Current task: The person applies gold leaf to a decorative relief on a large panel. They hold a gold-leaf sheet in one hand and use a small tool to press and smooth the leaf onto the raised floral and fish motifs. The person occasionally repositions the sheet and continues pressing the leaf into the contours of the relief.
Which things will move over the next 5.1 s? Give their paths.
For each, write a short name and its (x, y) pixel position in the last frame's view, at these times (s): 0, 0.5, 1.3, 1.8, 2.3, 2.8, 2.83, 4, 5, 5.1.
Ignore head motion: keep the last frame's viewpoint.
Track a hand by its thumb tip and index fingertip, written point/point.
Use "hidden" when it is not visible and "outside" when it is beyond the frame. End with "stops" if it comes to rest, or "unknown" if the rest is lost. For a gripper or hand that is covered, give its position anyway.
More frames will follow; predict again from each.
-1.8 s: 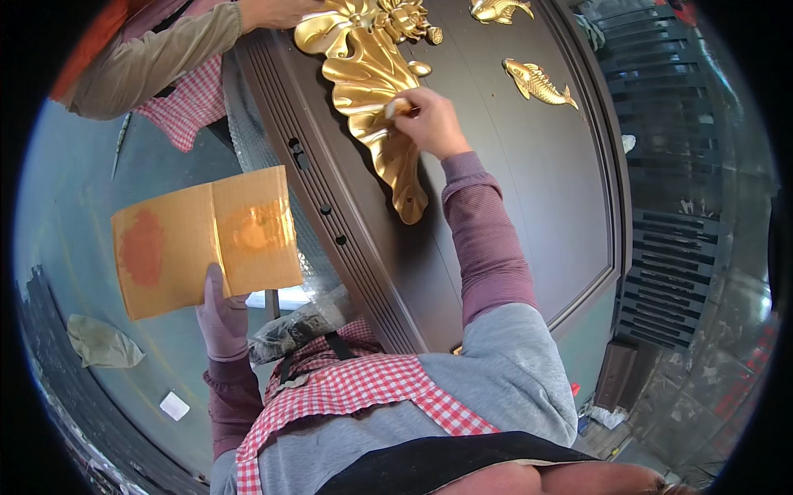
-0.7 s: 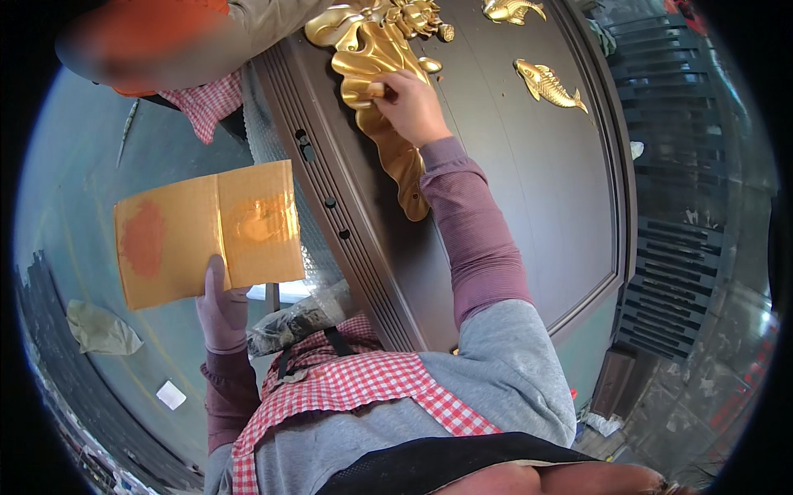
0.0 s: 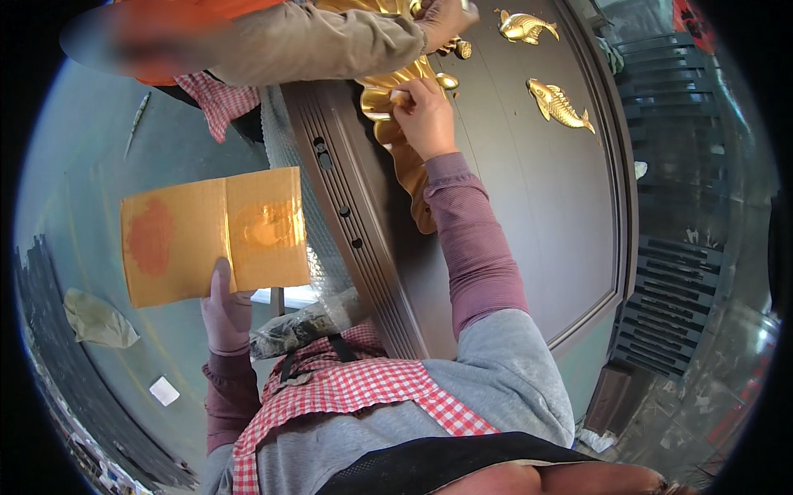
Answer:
cardboard palette with gold and copper paint: (214, 236) (215, 236) (217, 233) (217, 235) (187, 258) (169, 315) (173, 316) (369, 431) (298, 378) (283, 350)
small white paint-stained sponge: (400, 97) (364, 107) (368, 102) (380, 99) (456, 90) (427, 298) (417, 309) (457, 455) (383, 440) (355, 426)
left hand: (227, 271)/(228, 255) (230, 272)/(223, 257) (252, 274)/(226, 255) (250, 276)/(228, 257) (209, 294)/(198, 276) (205, 349)/(183, 329) (206, 348)/(185, 329) (375, 446)/(372, 432) (317, 407)/(319, 400) (299, 388)/(303, 376)
right hand: (393, 104)/(393, 91) (366, 112)/(364, 101) (371, 107)/(371, 97) (377, 106)/(377, 92) (456, 93)/(460, 78) (420, 303)/(423, 290) (412, 313)/(414, 300) (456, 457)/(462, 448) (384, 439)/(386, 444) (363, 424)/(362, 429)

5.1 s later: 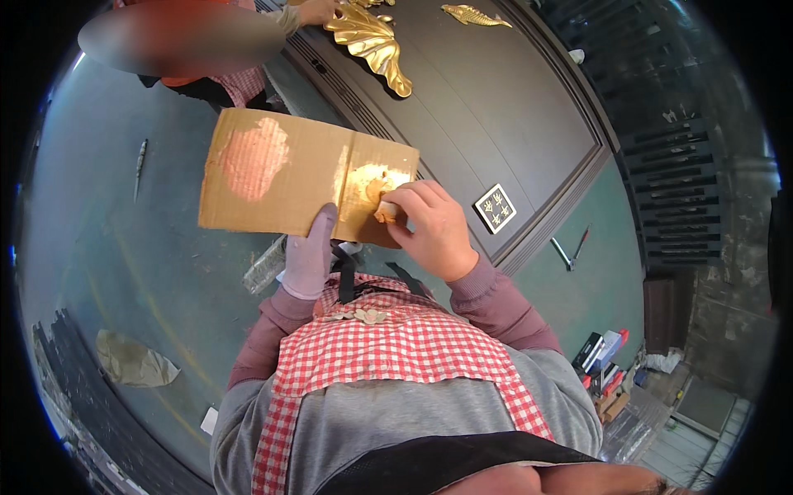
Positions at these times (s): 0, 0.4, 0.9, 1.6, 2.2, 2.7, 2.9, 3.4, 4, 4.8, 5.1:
cardboard palette with gold and copper paint: (310, 176) (269, 168) (254, 168) (257, 162) (257, 164) (261, 161) (261, 161) (259, 168) (265, 167) (270, 163) (270, 159)
small white paint-stained sponge: (387, 212) (419, 98) (391, 69) (390, 61) (402, 90) (393, 80) (392, 91) (405, 64) (417, 69) (410, 86) (410, 88)
left hand: (329, 222)/(331, 206) (290, 197)/(286, 183) (289, 200)/(264, 182) (291, 192)/(266, 178) (289, 195)/(268, 180) (291, 191)/(271, 176) (293, 189)/(270, 175) (289, 200)/(270, 181) (283, 194)/(275, 184) (296, 193)/(282, 176) (281, 183)/(281, 174)
right hand: (396, 218)/(392, 200) (416, 106)/(421, 94) (392, 74)/(391, 65) (391, 65)/(389, 57) (403, 91)/(402, 85) (393, 84)/(394, 77) (393, 94)/(391, 88) (404, 70)/(405, 64) (414, 77)/(412, 69) (413, 89)/(407, 79) (409, 96)/(405, 86)

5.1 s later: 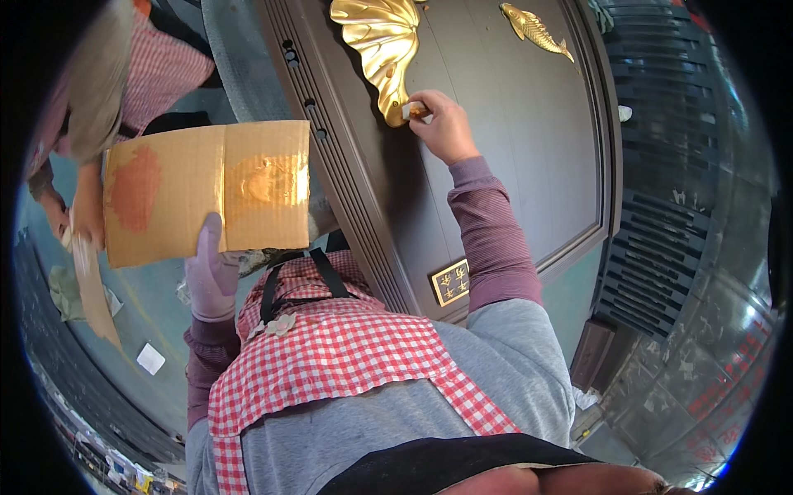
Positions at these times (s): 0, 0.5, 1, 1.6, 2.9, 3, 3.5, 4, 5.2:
cardboard palette with gold and copper paint: (206, 191) (215, 180) (240, 140) (250, 128) (203, 164) (202, 164) (199, 165) (193, 174) (115, 305)
small white paint-stained sponge: (414, 110) (403, 112) (434, 115) (371, 136) (415, 79) (409, 89) (415, 104) (408, 98) (425, 113)
left hand: (213, 230)/(218, 208) (243, 231)/(225, 203) (271, 197)/(254, 167) (270, 177)/(272, 160) (232, 210)/(214, 179) (233, 210)/(213, 179) (217, 202)/(209, 179) (219, 216)/(205, 189) (122, 322)/(127, 300)
right hand: (407, 121)/(408, 106) (405, 118)/(404, 106) (421, 132)/(428, 109) (371, 156)/(378, 126) (414, 85)/(414, 72) (408, 97)/(407, 85) (413, 110)/(414, 100) (408, 105)/(405, 91) (413, 116)/(428, 101)

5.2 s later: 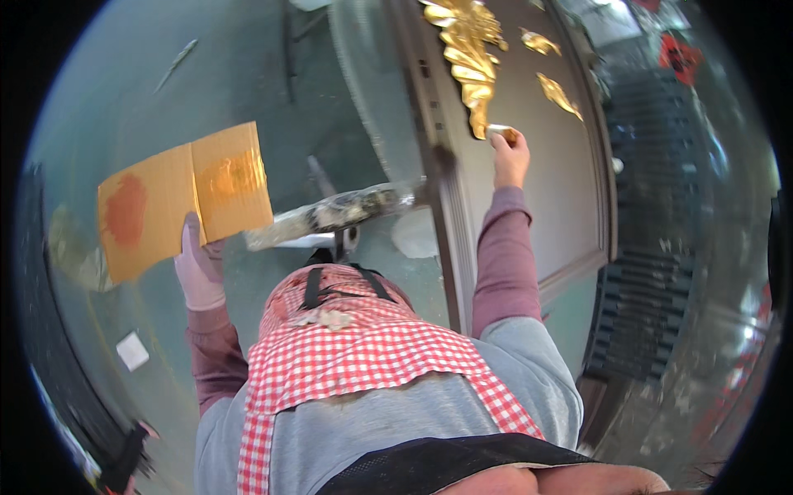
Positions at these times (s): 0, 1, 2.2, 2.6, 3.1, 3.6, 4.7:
cardboard palette with gold and copper paint: (185, 199) (103, 222) outside outside outside outside outside
small white paint-stained sponge: (501, 134) (249, 261) outside outside (447, 41) (474, 59) (468, 55)
left hand: (187, 217)/(197, 204) (100, 242)/(114, 232) (195, 5)/(204, 1) outside outside outside outside
right hand: (494, 133)/(502, 127) (245, 259)/(249, 250) outside outside (439, 37)/(453, 44) (468, 59)/(478, 58) (463, 56)/(474, 53)

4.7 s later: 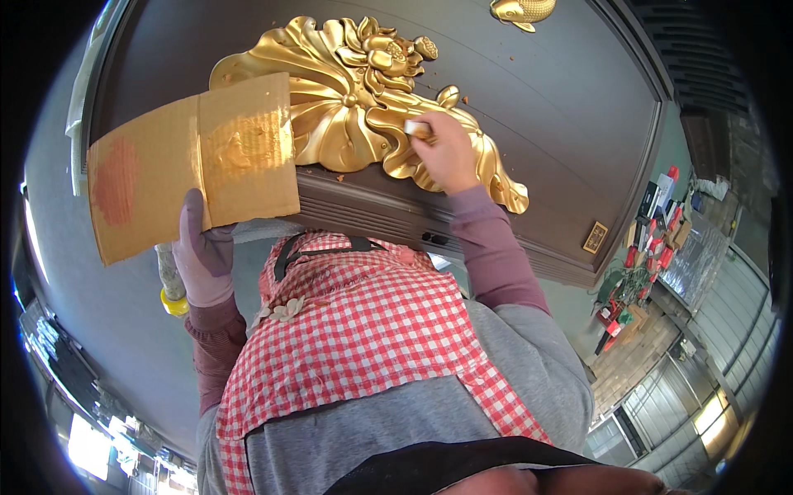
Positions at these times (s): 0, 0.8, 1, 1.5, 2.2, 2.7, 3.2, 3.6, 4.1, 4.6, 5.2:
cardboard palette with gold and copper paint: (193, 163) (194, 194) (194, 202) (200, 199) (213, 198) (243, 183) (253, 177) (225, 188) (225, 195) (219, 195) (219, 193)
small white paint-stained sponge: (418, 129) (385, 146) (391, 133) (381, 139) (397, 161) (437, 158) (418, 181) (423, 161) (392, 166) (430, 139) (454, 87)
left hand: (203, 206)/(188, 187) (193, 233)/(200, 213) (196, 239)/(200, 219) (202, 237)/(209, 218) (218, 234)/(224, 213) (287, 234)/(265, 209) (289, 229)/(281, 202) (260, 229)/(242, 205) (257, 236)/(240, 213) (258, 232)/(232, 211) (251, 232)/(233, 209)
right hand: (414, 135)/(418, 118) (389, 154)/(388, 146) (392, 145)/(390, 133) (385, 146)/(385, 130) (398, 169)/(397, 154) (431, 173)/(435, 147) (419, 192)/(422, 166) (420, 169)/(424, 154) (402, 168)/(401, 156) (428, 148)/(430, 132) (450, 94)/(454, 82)

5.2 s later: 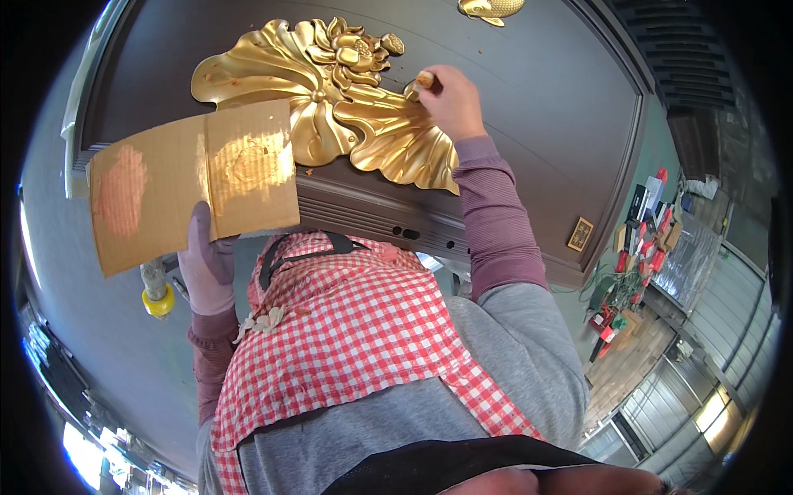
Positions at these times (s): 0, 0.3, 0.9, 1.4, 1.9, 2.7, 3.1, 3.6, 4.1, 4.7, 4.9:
cardboard palette with gold and copper paint: (193, 183) (197, 181) (197, 185) (199, 180) (205, 170) (222, 156) (248, 125) (242, 131) (205, 153) (211, 150) (214, 147)
small white paint-stained sponge: (424, 82) (423, 71) (433, 67) (439, 80) (427, 95) (453, 98) (389, 137) (399, 134) (460, 121) (424, 95) (413, 96)
left hand: (223, 223)/(205, 198) (219, 220)/(208, 196) (224, 226)/(206, 200) (230, 220)/(209, 199) (236, 214)/(214, 189) (249, 207)/(235, 176) (267, 185)/(272, 162) (263, 185)/(267, 160) (232, 202)/(213, 173) (238, 198)/(217, 171) (238, 198)/(221, 169)
right hand: (420, 89)/(423, 77) (416, 82)/(422, 73) (425, 74)/(435, 71) (425, 89)/(434, 82) (420, 100)/(429, 93) (443, 107)/(450, 94) (395, 152)/(391, 122) (397, 150)/(401, 117) (454, 125)/(461, 112) (418, 103)/(430, 95) (410, 104)/(423, 96)

